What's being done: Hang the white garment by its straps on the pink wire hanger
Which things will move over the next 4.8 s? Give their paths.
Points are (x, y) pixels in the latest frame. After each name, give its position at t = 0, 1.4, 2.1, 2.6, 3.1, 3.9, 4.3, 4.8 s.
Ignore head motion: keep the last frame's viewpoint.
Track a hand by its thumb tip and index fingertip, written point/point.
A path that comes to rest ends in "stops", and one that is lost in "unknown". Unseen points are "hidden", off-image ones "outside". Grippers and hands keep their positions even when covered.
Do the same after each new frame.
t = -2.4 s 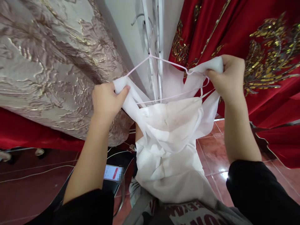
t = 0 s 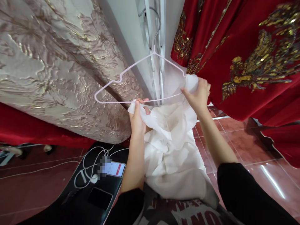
white garment with straps: (172, 145) (175, 142) (176, 146) (174, 148) (167, 149) (167, 146) stops
pink wire hanger: (152, 76) (155, 76) (157, 75) (160, 75) (163, 76) stops
left hand: (138, 98)/(142, 104) (143, 100)/(146, 107) (145, 100)/(148, 105) (148, 101)/(152, 106) (138, 116)/(136, 118) (115, 96)/(120, 95) (141, 81)/(138, 80) (135, 83)/(131, 91)
right hand: (183, 87)/(195, 79) (203, 74)/(208, 74) (210, 112)/(213, 109) (194, 102)/(198, 93) (170, 97)/(169, 96) (169, 97)/(168, 98) (168, 98)/(167, 99) (172, 99)/(170, 99)

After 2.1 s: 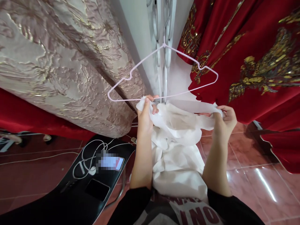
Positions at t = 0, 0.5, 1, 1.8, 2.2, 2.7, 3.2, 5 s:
white garment with straps: (177, 145) (176, 146) (168, 147) (168, 144) (169, 144) (170, 144) (172, 141) (168, 141)
left hand: (149, 95)/(152, 101) (152, 97)/(155, 103) (140, 111)/(138, 114) (118, 89)/(124, 88) (146, 76)/(143, 75) (140, 77)/(135, 85) (134, 74)/(125, 85) (131, 92)/(123, 88)
right hand: (214, 112)/(218, 110) (200, 101)/(205, 92) (175, 94)/(174, 93) (174, 95)/(172, 96) (173, 96)/(171, 97) (177, 96)/(174, 97) (225, 79)/(224, 71) (195, 77)/(201, 71)

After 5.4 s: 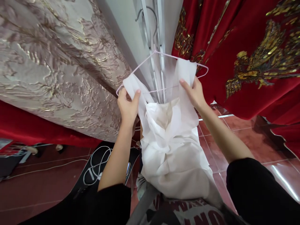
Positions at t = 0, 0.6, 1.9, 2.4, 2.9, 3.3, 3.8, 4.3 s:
pink wire hanger: (158, 71) (160, 72) (162, 71) (167, 73) (163, 75) (165, 74) (159, 75) (157, 74)
left hand: (140, 90)/(135, 89) (131, 91)/(130, 93) (128, 117)/(124, 112) (123, 117)/(120, 112) (119, 93)/(120, 88) (124, 94)/(126, 90) (125, 80)/(126, 82) (125, 85)/(117, 96)

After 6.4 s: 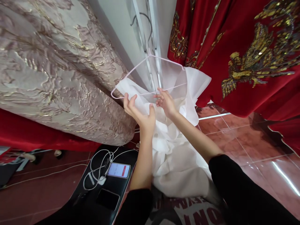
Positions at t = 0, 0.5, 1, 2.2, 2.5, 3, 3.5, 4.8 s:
pink wire hanger: (155, 74) (159, 78) (160, 78) (160, 78) (158, 78) (156, 79) (155, 79) (157, 75)
left hand: (148, 105)/(132, 95) (135, 101)/(128, 95) (140, 101)/(137, 99) (110, 103)/(111, 100) (126, 102)/(135, 108) (125, 100)/(132, 112) (124, 98)/(130, 112) (130, 109)/(129, 106)
right hand: (160, 88)/(158, 93) (173, 88)/(166, 101) (173, 90)/(167, 102) (174, 89)/(169, 101) (169, 90)/(166, 100) (183, 89)/(199, 81) (204, 79)/(201, 85) (162, 92)/(168, 98)

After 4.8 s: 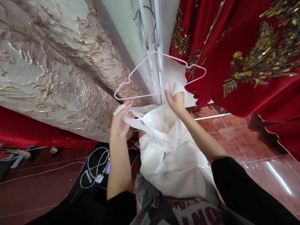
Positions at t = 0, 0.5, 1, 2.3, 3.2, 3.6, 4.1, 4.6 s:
pink wire hanger: (158, 72) (160, 75) (157, 73) (154, 73) (156, 77) (156, 77) (156, 76) (150, 76)
left hand: (130, 106)/(129, 104) (110, 89)/(115, 88) (132, 83)/(129, 90) (128, 87)/(123, 88) (146, 109)/(132, 103) (139, 114)/(137, 110) (102, 99)/(101, 99) (129, 106)/(132, 105)
right hand: (163, 90)/(169, 96) (167, 94)/(169, 95) (180, 91)/(180, 90) (180, 43)/(195, 56) (166, 102)/(159, 103) (166, 101)/(159, 103) (166, 101)/(159, 103) (158, 105)/(152, 99)

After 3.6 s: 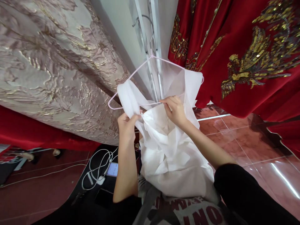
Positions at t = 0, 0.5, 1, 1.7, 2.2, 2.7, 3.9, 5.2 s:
pink wire hanger: (155, 79) (155, 78) (149, 79) (147, 78) (148, 79) (146, 78) (159, 76) (151, 78)
left hand: (139, 115)/(137, 112) (103, 101)/(103, 102) (129, 108)/(132, 107) (134, 101)/(137, 103) (138, 101)/(138, 105) (134, 101)/(135, 104) (138, 113)/(139, 112) (121, 86)/(119, 92)
right hand: (165, 103)/(159, 105) (165, 103)/(159, 105) (158, 106)/(151, 101) (175, 96)/(191, 85) (195, 77)/(197, 87) (215, 64)/(219, 71) (164, 92)/(166, 95) (201, 87)/(203, 88)

